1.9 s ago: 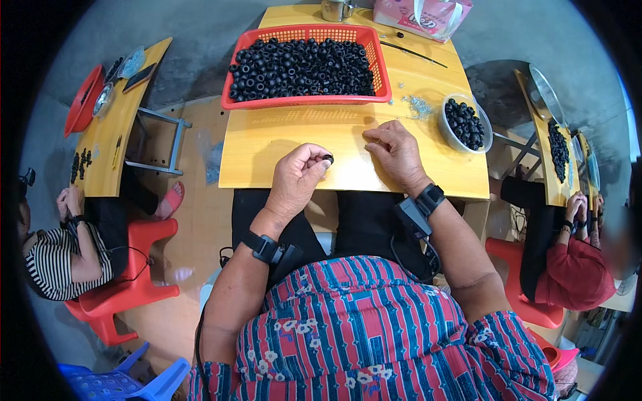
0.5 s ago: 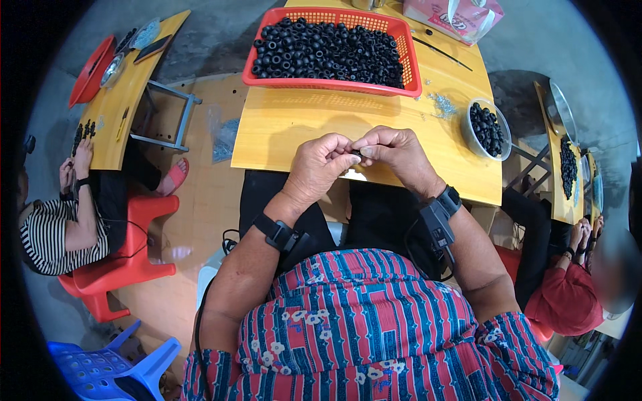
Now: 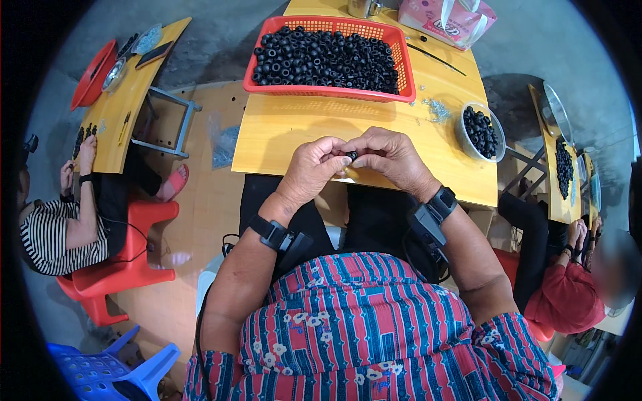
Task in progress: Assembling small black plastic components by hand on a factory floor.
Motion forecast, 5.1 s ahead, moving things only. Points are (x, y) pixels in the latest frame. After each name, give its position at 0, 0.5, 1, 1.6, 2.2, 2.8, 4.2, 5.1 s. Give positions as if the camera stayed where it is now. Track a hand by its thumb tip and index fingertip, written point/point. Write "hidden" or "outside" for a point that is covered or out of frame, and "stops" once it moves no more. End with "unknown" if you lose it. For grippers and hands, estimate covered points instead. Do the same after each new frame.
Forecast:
black plastic dome cap: (352, 155) (348, 156) (350, 145) (349, 145) (348, 144) (348, 144) (349, 140) (348, 139)
small black plastic ring insert: hidden hidden hidden hidden hidden (374, 93) (357, 137) (366, 132)
right hand: (357, 165)/(346, 149) (349, 164)/(346, 150) (382, 85)/(376, 78) (375, 92)/(366, 86) (374, 92)/(363, 89) (379, 100)/(375, 91) (360, 144)/(356, 135) (371, 133)/(365, 128)

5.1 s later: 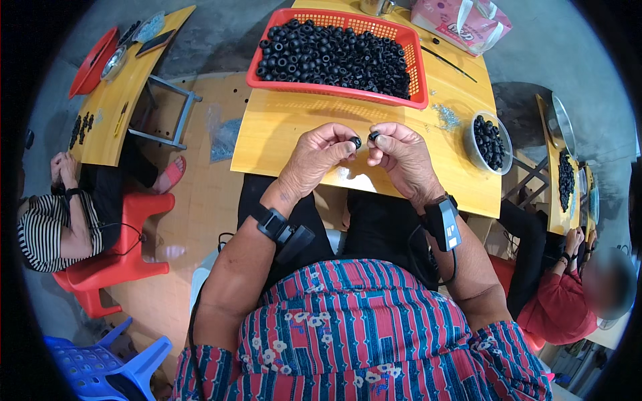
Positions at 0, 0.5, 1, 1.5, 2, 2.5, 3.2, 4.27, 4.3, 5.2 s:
small black plastic ring insert: (374, 136) (369, 139) (368, 141) (368, 143) (367, 143) stops
right hand: (380, 138)/(373, 132) (375, 140)/(370, 134) (373, 141)/(369, 135) (372, 143)/(368, 137) (370, 145)/(368, 139) (368, 146)/(367, 142) (371, 148)/(365, 139) (371, 145)/(359, 149) (372, 146)/(359, 151) (369, 141)/(356, 150)

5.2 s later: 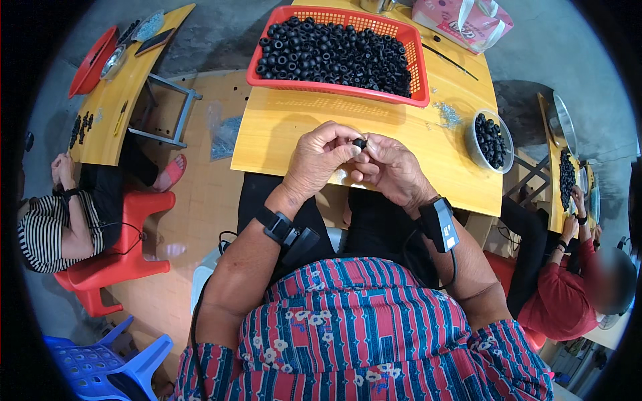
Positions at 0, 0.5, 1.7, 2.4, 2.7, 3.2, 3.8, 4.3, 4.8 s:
right hand: (370, 139)/(358, 148) (372, 139)/(357, 146) (363, 139)/(357, 131) (364, 141)/(360, 133) (366, 138)/(358, 131) (370, 136)/(359, 140) (370, 140)/(363, 137) (367, 138)/(357, 138) (368, 138)/(356, 146)

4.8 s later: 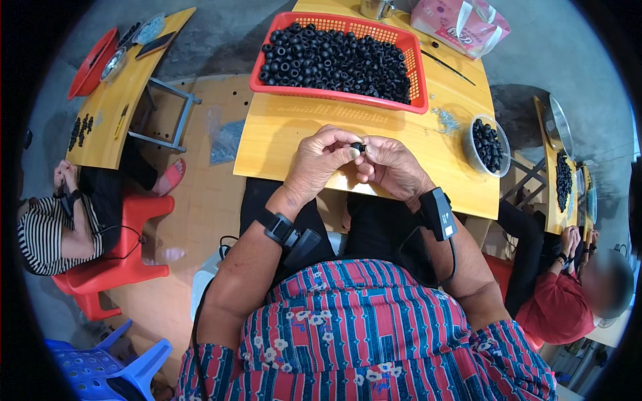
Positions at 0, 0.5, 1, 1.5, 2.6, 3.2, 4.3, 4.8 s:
left hand: (355, 151)/(358, 142) (363, 156)/(365, 138) (365, 153)/(367, 139) (354, 157)/(361, 138) (359, 165)/(368, 148) stops
right hand: (369, 144)/(357, 152) (360, 155)/(352, 151) (361, 150)/(353, 150) (481, 137)/(486, 138) (359, 96)/(348, 87) (364, 97)/(363, 92) (358, 84)/(349, 83) (359, 86)/(354, 86)

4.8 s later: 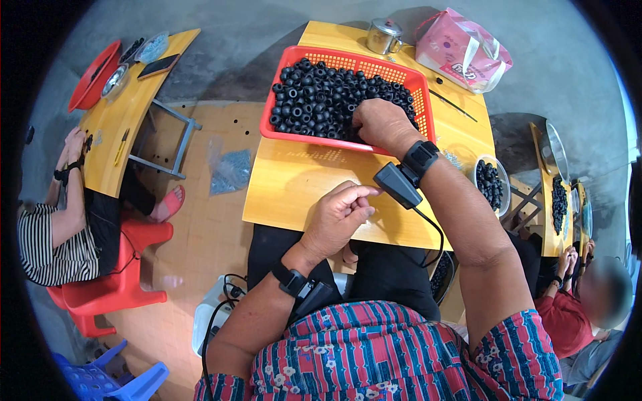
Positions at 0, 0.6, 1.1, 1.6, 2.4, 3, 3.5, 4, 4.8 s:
black plastic dome cap: hidden (381, 148) (363, 190) (365, 202) stops
small black plastic ring insert: hidden hidden hidden hidden hidden hidden hidden (406, 151) (384, 196)
left hand: (368, 210)/(376, 195) (364, 205)/(372, 192) (363, 200)/(363, 176) (363, 208)/(368, 194) stops
right hand: (366, 128)/(361, 127) (387, 155)/(380, 147) (369, 194)/(366, 189) (370, 205)/(372, 202) (394, 146)/(387, 139) (396, 143)/(386, 139) (396, 143)/(389, 139) (408, 158)/(408, 147) (388, 201)/(390, 189)

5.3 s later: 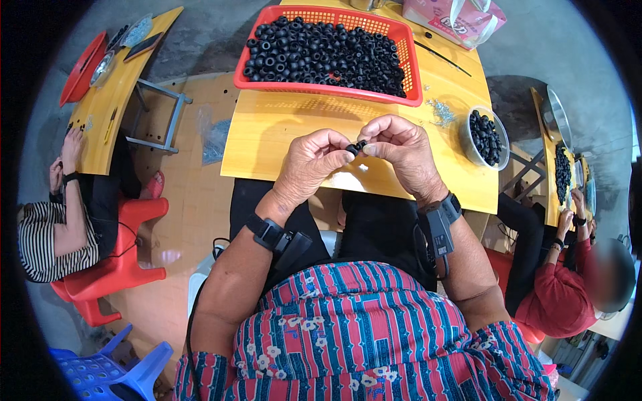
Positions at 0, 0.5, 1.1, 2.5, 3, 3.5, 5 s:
right hand: (369, 148)/(368, 134) (421, 146)/(418, 140) (426, 126)/(425, 128) (369, 154)/(369, 142) (363, 144)/(366, 141) (381, 133)/(373, 137) (371, 143)/(361, 138)

